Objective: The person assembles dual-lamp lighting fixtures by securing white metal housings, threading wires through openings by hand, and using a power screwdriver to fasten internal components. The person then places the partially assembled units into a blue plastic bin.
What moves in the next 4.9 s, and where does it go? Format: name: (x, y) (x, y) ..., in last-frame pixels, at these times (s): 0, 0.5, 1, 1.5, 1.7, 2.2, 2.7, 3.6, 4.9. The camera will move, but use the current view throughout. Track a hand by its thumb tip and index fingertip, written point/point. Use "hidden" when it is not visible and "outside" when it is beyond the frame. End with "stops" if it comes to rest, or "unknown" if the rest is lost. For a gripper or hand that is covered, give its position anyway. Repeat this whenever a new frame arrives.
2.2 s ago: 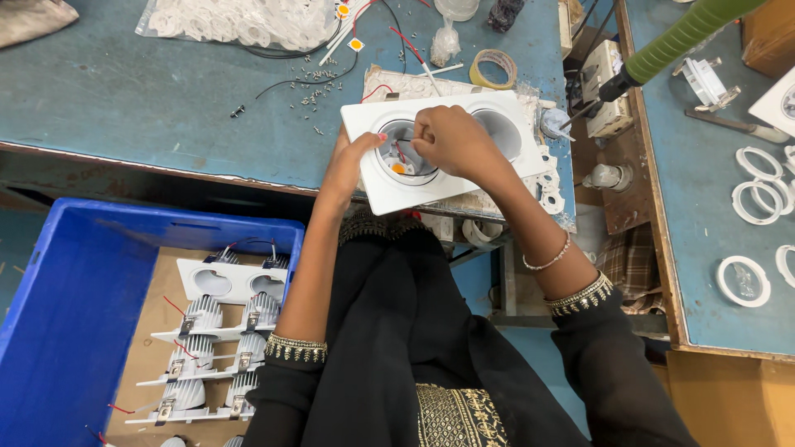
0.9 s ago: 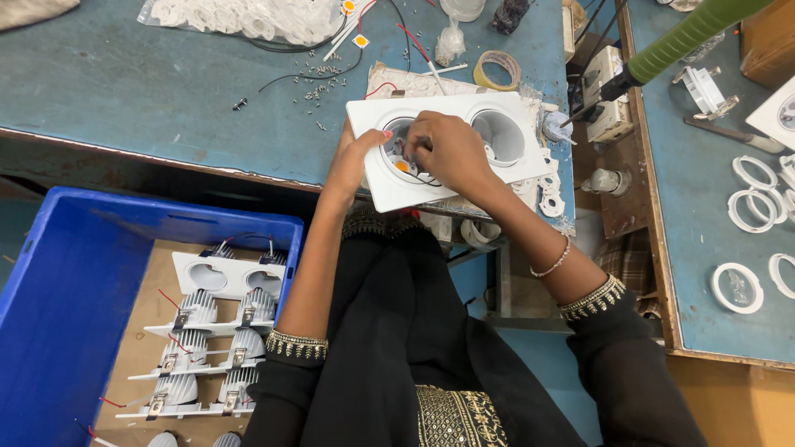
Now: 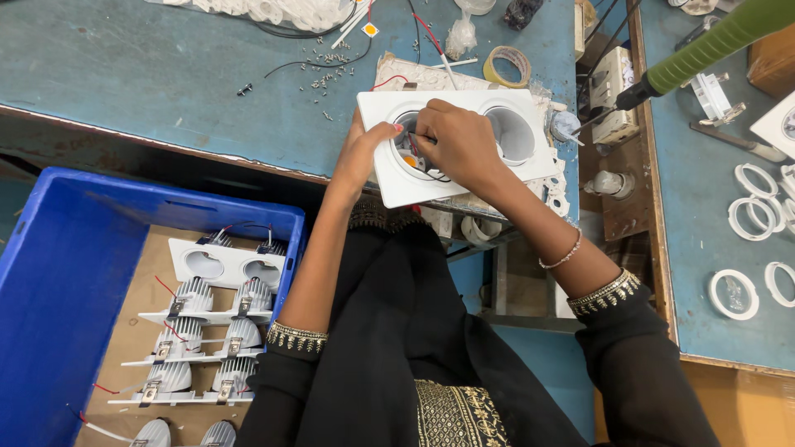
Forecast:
white dual-lamp fixture housing: (456, 143) (459, 144) (461, 146) (476, 132) (467, 114) (466, 105) (455, 127) (435, 129) (450, 173)
left hand: (393, 128)/(387, 103) (396, 129)/(388, 103) (397, 125)/(391, 99) (404, 111)/(409, 101) (409, 92)/(412, 73) (400, 88)/(400, 52) (377, 61)/(363, 45) (369, 77)/(373, 80) (332, 49)/(332, 36)
right hand: (416, 139)/(427, 137) (418, 146)/(428, 143) (420, 147)/(425, 142) (415, 137)/(422, 133) (408, 126)/(409, 120) (419, 84)/(414, 103) (429, 117)/(436, 79) (405, 109)/(434, 93) (418, 152)/(436, 135)

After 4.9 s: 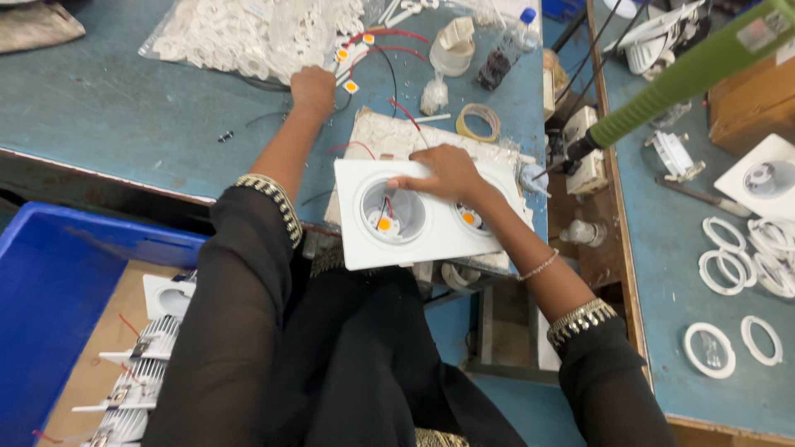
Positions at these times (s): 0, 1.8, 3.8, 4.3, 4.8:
white dual-lamp fixture housing: (429, 211) (443, 204) stops
short white wire sleeve: (340, 78) (419, 116) hidden hidden hidden
left hand: (324, 97)/(324, 86) (401, 118)/(408, 118) (439, 99)/(446, 104) (438, 81)/(446, 89) (441, 81)/(446, 90)
right hand: (393, 190)/(413, 174) (437, 111)/(432, 108) (414, 82)/(410, 71) (368, 53)/(361, 46) (387, 64)/(383, 58)

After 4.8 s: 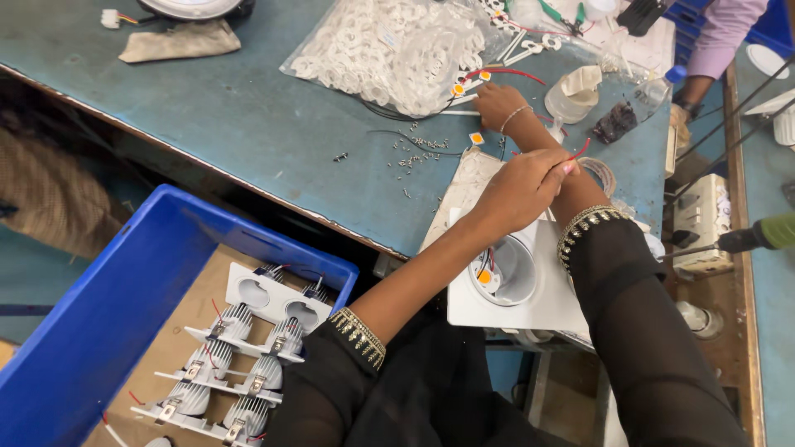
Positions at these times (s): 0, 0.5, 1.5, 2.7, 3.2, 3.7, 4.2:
long white wire sleeve: (460, 113) (598, 98) (604, 143) (608, 134) (596, 138) (543, 138) (503, 158)
left hand: (568, 165)/(569, 172) (553, 169)/(556, 178) (558, 180)/(559, 186) (534, 187)/(538, 197) (511, 194)/(508, 206) (496, 213)/(509, 213) (476, 213)/(484, 220)
right hand: (486, 114)/(482, 108) (604, 96)/(595, 102) (582, 167)/(581, 167) (566, 165)/(562, 166) (551, 171)/(548, 175) (508, 174)/(515, 190) (501, 213)/(500, 215)

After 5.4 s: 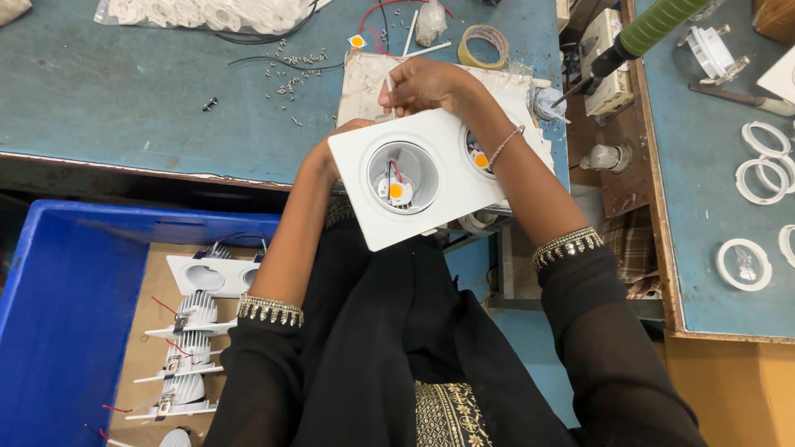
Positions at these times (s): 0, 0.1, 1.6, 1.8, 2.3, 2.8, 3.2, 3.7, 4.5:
long white wire sleeve: (390, 89) (393, 79) (381, 105) (379, 106) (369, 102) (374, 102) (377, 102) (386, 103) (374, 102)
left hand: (386, 133)/(397, 134) (382, 133)/(393, 134) (379, 143)/(389, 145) (372, 138)/(384, 140) (371, 140)/(383, 141) (374, 139)/(383, 139) stops
right hand: (380, 105)/(385, 104) (379, 103)/(393, 105) (383, 78)/(404, 91) stops

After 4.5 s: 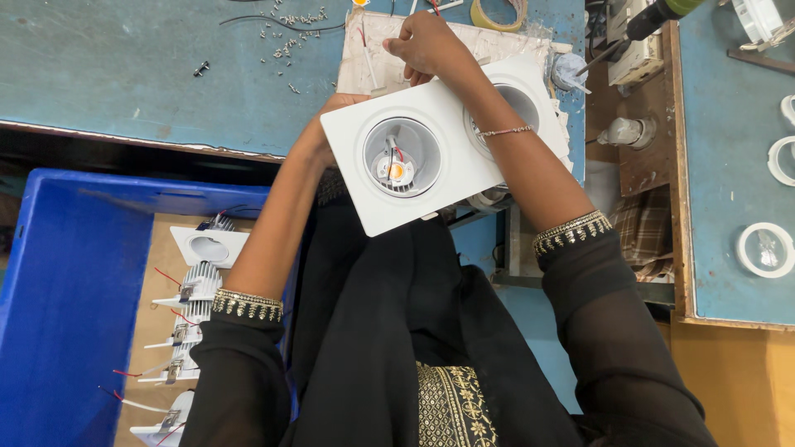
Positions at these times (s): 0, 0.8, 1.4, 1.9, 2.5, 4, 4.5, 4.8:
long white wire sleeve: (370, 68) (365, 75) (369, 73) hidden hidden (403, 56) stops
left hand: (375, 108)/(387, 111) (371, 109)/(383, 111) (325, 71)/(312, 64) (365, 118)/(366, 79) (389, 132)/(385, 137) (376, 127)/(378, 121) (387, 134)/(383, 123) (381, 141)/(379, 131)
right hand: (385, 40)/(405, 55) (385, 41)/(405, 56) (400, 19)/(410, 33) (524, 115)/(533, 113) (532, 137)/(539, 141) (532, 139)/(554, 126) (410, 160)/(399, 146) (413, 161)/(399, 144)

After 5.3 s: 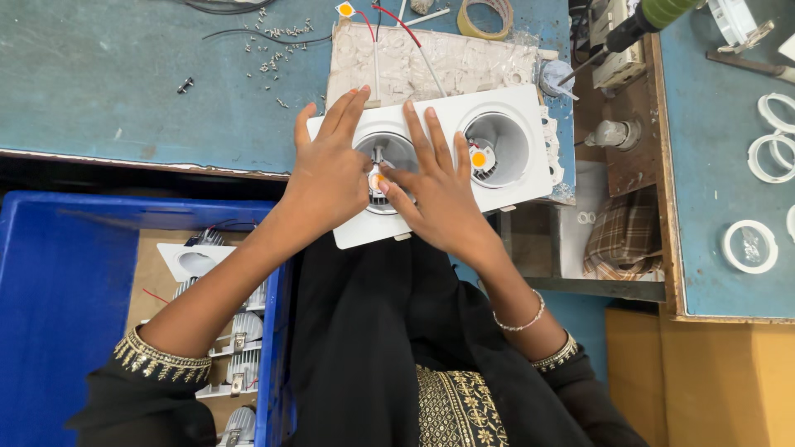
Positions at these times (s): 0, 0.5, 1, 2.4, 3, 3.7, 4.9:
white dual-lamp fixture housing: (435, 161) (437, 160) (438, 161) (438, 152) (431, 139) (425, 138) (438, 143)
small black piece with screws: (185, 86) (185, 86) (185, 86) (185, 86) (185, 86) (172, 53) (393, 117)
left hand: (362, 178)/(361, 177) (360, 153)/(372, 138) (340, 91)/(362, 111) (368, 171)/(354, 115) (259, 80)/(209, 60) (185, 53)/(175, 50) (385, 120)/(380, 113)
right hand: (383, 190)/(383, 173) (386, 185)/(388, 179) (391, 188)/(392, 183) (392, 166)/(393, 158) (383, 156)/(395, 157) (383, 153)/(385, 139) (402, 126)/(400, 112)

